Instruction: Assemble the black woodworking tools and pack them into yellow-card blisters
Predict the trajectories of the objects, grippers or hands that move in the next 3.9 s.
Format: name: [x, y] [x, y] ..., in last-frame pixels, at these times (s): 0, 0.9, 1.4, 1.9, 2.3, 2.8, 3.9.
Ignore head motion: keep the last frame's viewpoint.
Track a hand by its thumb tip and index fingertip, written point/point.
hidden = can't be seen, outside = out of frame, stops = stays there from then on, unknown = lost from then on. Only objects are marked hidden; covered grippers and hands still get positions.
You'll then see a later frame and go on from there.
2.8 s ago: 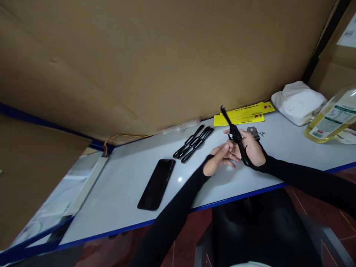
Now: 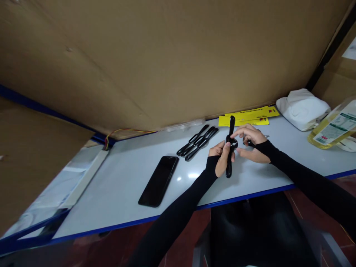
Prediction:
right hand: [235, 146]/[232, 140] [236, 144]/[235, 147] [237, 144]/[232, 142] [236, 143]/[232, 142] [235, 145]/[232, 143] [237, 144]/[229, 135] [233, 145]/[234, 133]

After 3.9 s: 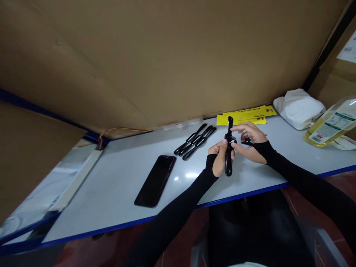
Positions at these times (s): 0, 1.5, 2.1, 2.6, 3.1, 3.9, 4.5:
black double-handled spokeshave body: [229, 145] [231, 152] [228, 142] [231, 145] [228, 142] [230, 144] [230, 146]
left hand: [228, 137]/[231, 152] [235, 152]/[237, 152] [233, 146]/[234, 146] [234, 149]/[234, 153] [233, 147]/[235, 146] [234, 148]/[236, 152] [233, 148]/[234, 152]
right hand: [231, 144]/[232, 132] [237, 145]/[237, 146] [235, 139]/[230, 143] [233, 148]/[233, 142] [235, 144]/[230, 140] [234, 146]/[232, 139] [234, 145]/[232, 148]

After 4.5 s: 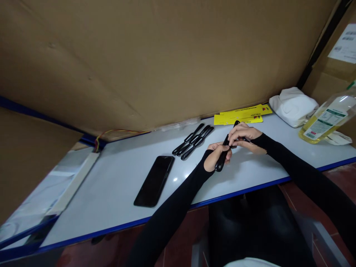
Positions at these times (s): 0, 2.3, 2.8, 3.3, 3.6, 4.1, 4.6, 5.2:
black double-handled spokeshave body: [227, 145] [231, 139] [207, 138] [206, 141] [205, 139] [205, 139] [204, 142] [208, 142]
left hand: [230, 146]/[231, 150] [239, 147]/[236, 139] [205, 139]/[208, 140] [205, 141]/[206, 141] [202, 132]/[200, 131] [202, 131]/[199, 130] [201, 132]/[198, 131] [209, 143]/[209, 140]
right hand: [231, 144]/[230, 146] [231, 122]/[238, 139] unknown

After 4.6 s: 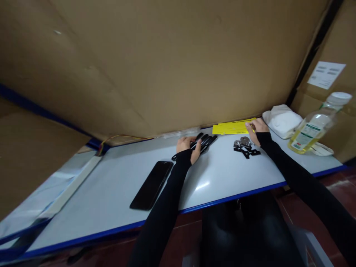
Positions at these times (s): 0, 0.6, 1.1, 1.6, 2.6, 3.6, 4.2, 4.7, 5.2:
black double-handled spokeshave body: [201, 149] [205, 150] [205, 151] [206, 151] [209, 154] [221, 146] [219, 146] [220, 147] [220, 149]
silver metal blade: hidden hidden hidden [242, 142] [243, 136] [222, 145] [220, 146] [222, 147] [222, 150]
left hand: [199, 140]/[197, 139] [206, 151]/[207, 148] [205, 152]/[206, 151] [208, 150]/[206, 151] [208, 155]/[208, 157] [221, 139]/[217, 144] [222, 140]/[217, 146] [223, 143]/[218, 147] [222, 146]/[218, 149]
right hand: [245, 122]/[248, 128] [254, 118]/[252, 130] [241, 131]/[247, 134] [243, 147]/[242, 139] [240, 132]/[245, 137] [223, 143]/[221, 149] [221, 147]/[217, 148] [225, 149]/[221, 146] [245, 149]/[243, 145]

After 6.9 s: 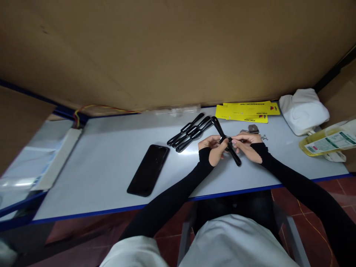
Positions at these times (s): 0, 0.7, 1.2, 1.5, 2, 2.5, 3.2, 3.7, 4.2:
small silver thumb screw: hidden [262, 139] [245, 141] [231, 143] [232, 146] hidden hidden hidden [229, 144]
right hand: [230, 143]/[229, 143] [263, 141]/[262, 139] unknown

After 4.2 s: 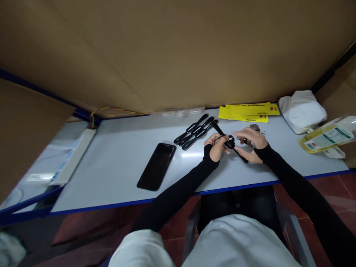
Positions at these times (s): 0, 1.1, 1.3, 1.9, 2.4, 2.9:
right hand: [236, 146]/[241, 144] [229, 150]/[236, 146] [229, 151]/[232, 141] [228, 151]/[234, 141] [231, 150]/[234, 148] [234, 149]/[237, 148]

